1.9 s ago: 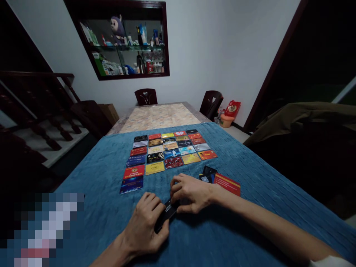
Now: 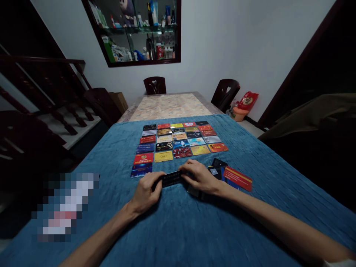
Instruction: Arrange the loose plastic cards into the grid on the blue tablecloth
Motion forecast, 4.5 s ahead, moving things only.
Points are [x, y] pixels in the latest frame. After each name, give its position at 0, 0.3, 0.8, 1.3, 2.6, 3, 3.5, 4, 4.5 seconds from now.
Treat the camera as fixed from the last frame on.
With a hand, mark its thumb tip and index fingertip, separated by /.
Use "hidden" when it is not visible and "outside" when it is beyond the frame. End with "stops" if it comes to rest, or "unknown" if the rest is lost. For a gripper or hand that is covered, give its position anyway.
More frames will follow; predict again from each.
glossy black card: [172, 179] [170, 180] [169, 178] [171, 176] [153, 125] [148, 119] [147, 121] [149, 124] [148, 126]
left hand: [160, 180]/[167, 175] [160, 180]/[167, 176] [159, 178]/[165, 173] [163, 185]/[167, 170] [146, 133]/[151, 124] [145, 125]/[147, 118] [144, 127]/[147, 122] [144, 129]/[148, 126] [144, 130]/[149, 128]
right hand: [183, 175]/[178, 173] [182, 181]/[173, 172] [180, 180]/[170, 169] [180, 180]/[173, 169] [161, 132]/[156, 124] [157, 124]/[153, 117] [155, 126]/[152, 121] [156, 128]/[153, 124] [156, 129]/[153, 127]

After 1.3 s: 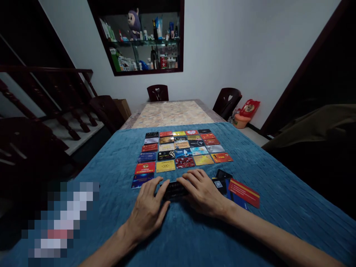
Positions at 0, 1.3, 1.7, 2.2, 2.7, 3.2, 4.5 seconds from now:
glossy black card: [175, 191] [156, 134] [152, 127] [150, 129] [151, 132] stops
left hand: [165, 198]/[169, 182] [149, 142]/[154, 133] [148, 133]/[151, 126] [147, 134]/[150, 129] [147, 136]/[151, 134] stops
right hand: [184, 193]/[176, 181] [164, 141]/[159, 132] [160, 132]/[157, 125] [158, 133]/[155, 129] [159, 135]/[155, 132] [159, 137]/[155, 134] [158, 137]/[156, 135]

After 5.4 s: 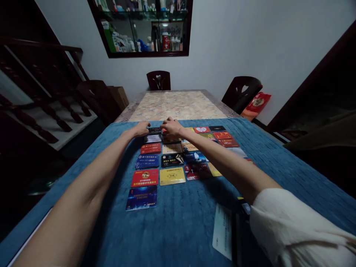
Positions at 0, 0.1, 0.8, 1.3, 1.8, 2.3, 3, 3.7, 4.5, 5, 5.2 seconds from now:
silver-gray card with magnetic stripe: [226, 231] [226, 231] [226, 231] [226, 231] [235, 230] [234, 238] [235, 239] [236, 234] [223, 214] stops
left hand: [145, 132]/[150, 127] [145, 132]/[150, 127] [164, 142]/[166, 144] [215, 197]/[214, 199] [237, 238]/[234, 230] [243, 260]/[237, 238] [239, 262]/[228, 243] [228, 250]/[226, 252] [205, 215]/[211, 225] [202, 212]/[209, 222] [201, 211]/[209, 220]
right hand: [164, 133]/[160, 131] [165, 135]/[162, 133] [187, 150]/[187, 151] [210, 185]/[208, 184] [226, 211]/[222, 207] [236, 225]/[230, 220] [245, 246]/[225, 224] [240, 220]/[231, 220] [237, 206]/[226, 195] [236, 216]/[222, 197] [236, 215]/[222, 195]

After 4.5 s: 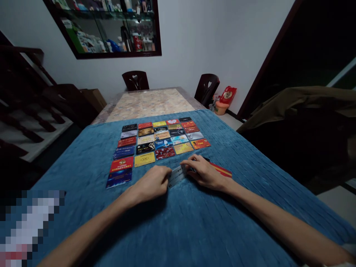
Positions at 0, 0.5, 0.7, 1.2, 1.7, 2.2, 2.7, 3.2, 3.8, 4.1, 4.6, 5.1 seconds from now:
silver-gray card with magnetic stripe: [176, 176] [175, 177] [175, 176] [176, 171] [176, 169] [154, 151] [129, 131] [126, 130] [126, 133] stops
left hand: [164, 179]/[168, 184] [163, 177]/[167, 182] [162, 177]/[167, 181] [167, 177]/[171, 168] [165, 177]/[171, 168] [147, 160]/[153, 152] [126, 139]/[128, 135] [121, 137]/[125, 134] [121, 139]/[126, 135] stops
right hand: [189, 171]/[180, 164] [186, 175]/[175, 165] [186, 176]/[176, 164] [187, 173]/[179, 162] [186, 174]/[179, 160] [167, 156]/[161, 145] [144, 135]/[139, 128] [138, 133]/[136, 132] [135, 135]/[136, 135] stops

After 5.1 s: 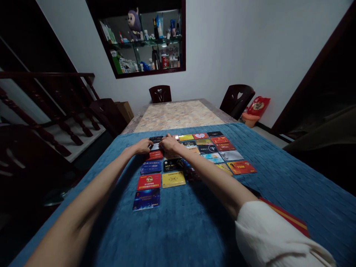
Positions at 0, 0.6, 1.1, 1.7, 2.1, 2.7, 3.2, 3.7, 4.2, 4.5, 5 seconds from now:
red card with gold stripe: [288, 217] [288, 217] [288, 217] [288, 217] [288, 217] [282, 215] [286, 216] [283, 230] [272, 231] [271, 231] [253, 208]
left hand: [147, 152]/[154, 147] [147, 148]/[152, 145] [161, 150]/[162, 152] [201, 173]/[204, 177] [228, 192]/[230, 196] [242, 205]/[244, 205] [239, 205]/[247, 203] [256, 228]/[262, 213] [256, 235]/[253, 219] [252, 232]/[244, 226] [226, 197]/[234, 201]
right hand: [164, 148]/[160, 149] [166, 146]/[163, 145] [185, 150]/[184, 152] [236, 171]/[232, 173] [263, 195]/[261, 191] [282, 225]/[271, 202] [285, 219]/[268, 199] [266, 205]/[256, 206] [252, 205]/[244, 209] [253, 218]/[250, 216] [252, 207]/[244, 202]

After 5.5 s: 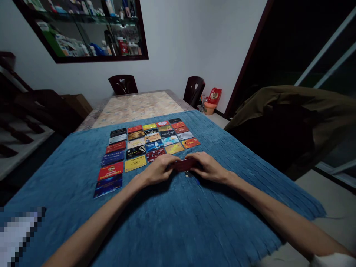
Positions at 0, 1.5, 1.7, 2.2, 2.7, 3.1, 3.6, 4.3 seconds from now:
red card with gold stripe: [183, 165] [184, 162] [185, 164] [182, 161] [181, 161] [183, 160] [180, 160] [156, 138]
left hand: [173, 167]/[181, 164] [171, 162]/[178, 158] [178, 163]/[182, 162] [170, 159]/[176, 158] [171, 161]/[176, 154] [173, 166]/[178, 153] [170, 166]/[175, 157] [144, 145]/[150, 137]
right hand: [191, 169]/[184, 160] [191, 159]/[187, 159] [190, 160]/[187, 160] [186, 165]/[184, 153] [189, 163]/[183, 154] [190, 163]/[185, 151] [188, 165]/[183, 151] [162, 143]/[156, 133]

